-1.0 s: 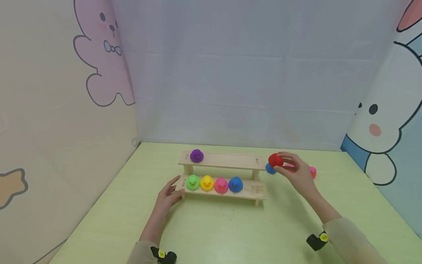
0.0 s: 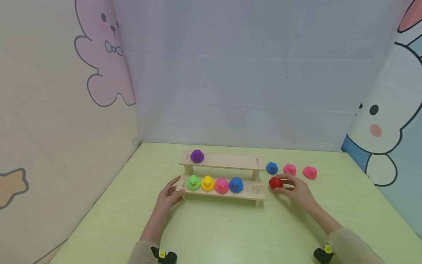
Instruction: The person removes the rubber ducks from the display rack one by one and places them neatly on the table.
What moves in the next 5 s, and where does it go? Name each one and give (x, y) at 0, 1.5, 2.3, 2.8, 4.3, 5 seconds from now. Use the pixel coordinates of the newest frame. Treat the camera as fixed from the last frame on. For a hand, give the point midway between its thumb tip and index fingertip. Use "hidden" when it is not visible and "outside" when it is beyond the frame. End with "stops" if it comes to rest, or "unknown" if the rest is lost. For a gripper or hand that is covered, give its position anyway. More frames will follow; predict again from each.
right hand: (274, 183) (274, 188) (274, 188) (274, 185) (260, 157) (242, 148)

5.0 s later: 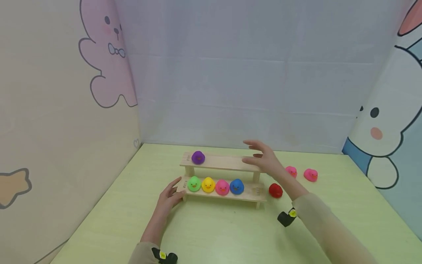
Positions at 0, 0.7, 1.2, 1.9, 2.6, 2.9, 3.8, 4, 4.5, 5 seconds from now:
purple rubber duck: (198, 158) (198, 158) (198, 158) (198, 158) (198, 158) (198, 158) (201, 155) (205, 155) (222, 149) (246, 147)
right hand: (242, 150) (215, 149) (201, 149) (196, 155) (196, 156) (196, 156) (200, 153) (204, 152) (222, 147) (247, 145)

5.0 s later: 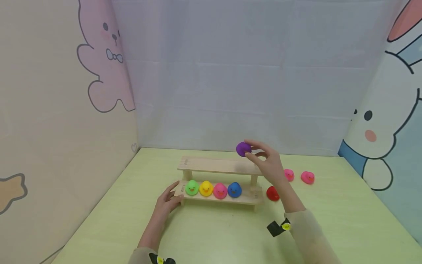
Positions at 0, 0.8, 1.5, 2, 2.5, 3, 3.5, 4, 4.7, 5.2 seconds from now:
purple rubber duck: (243, 150) (282, 166) (294, 182) (295, 192) stops
right hand: (244, 147) (283, 164) (295, 182) (296, 193) (294, 196) (293, 191) (288, 174) (268, 168) (237, 180) (230, 189)

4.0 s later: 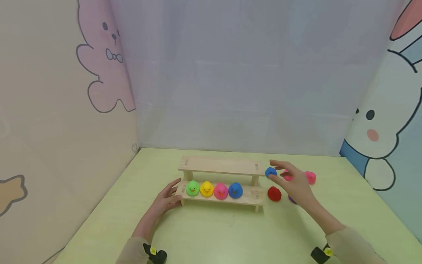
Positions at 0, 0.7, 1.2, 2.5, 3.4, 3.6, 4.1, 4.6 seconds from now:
blue rubber duck: (235, 191) (235, 191) (235, 190) (235, 190) (235, 190) (235, 190) (240, 189) (261, 181)
right hand: (269, 168) (238, 181) (231, 190) (232, 190) (232, 189) (232, 189) (240, 188) (262, 182)

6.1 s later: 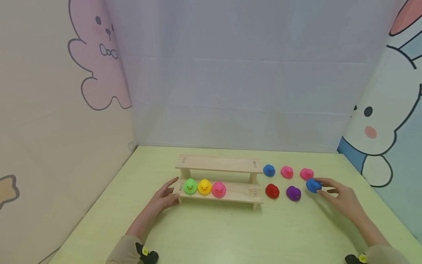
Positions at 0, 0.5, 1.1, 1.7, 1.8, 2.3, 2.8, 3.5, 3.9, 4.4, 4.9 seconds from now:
blue rubber duck: (314, 186) (315, 192) stops
right hand: (315, 185) (315, 192) (316, 193) (317, 193) (317, 193) (316, 184) (302, 174) (277, 174) (266, 174) (250, 176) (232, 180)

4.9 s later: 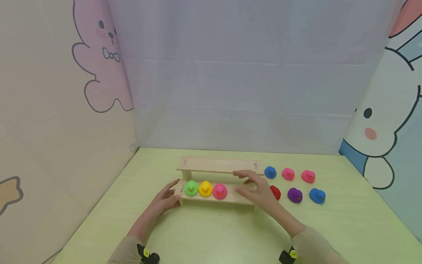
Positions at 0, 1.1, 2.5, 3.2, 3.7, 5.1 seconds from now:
right hand: (233, 181) (218, 190) (217, 191) (218, 191) (218, 191) (224, 190)

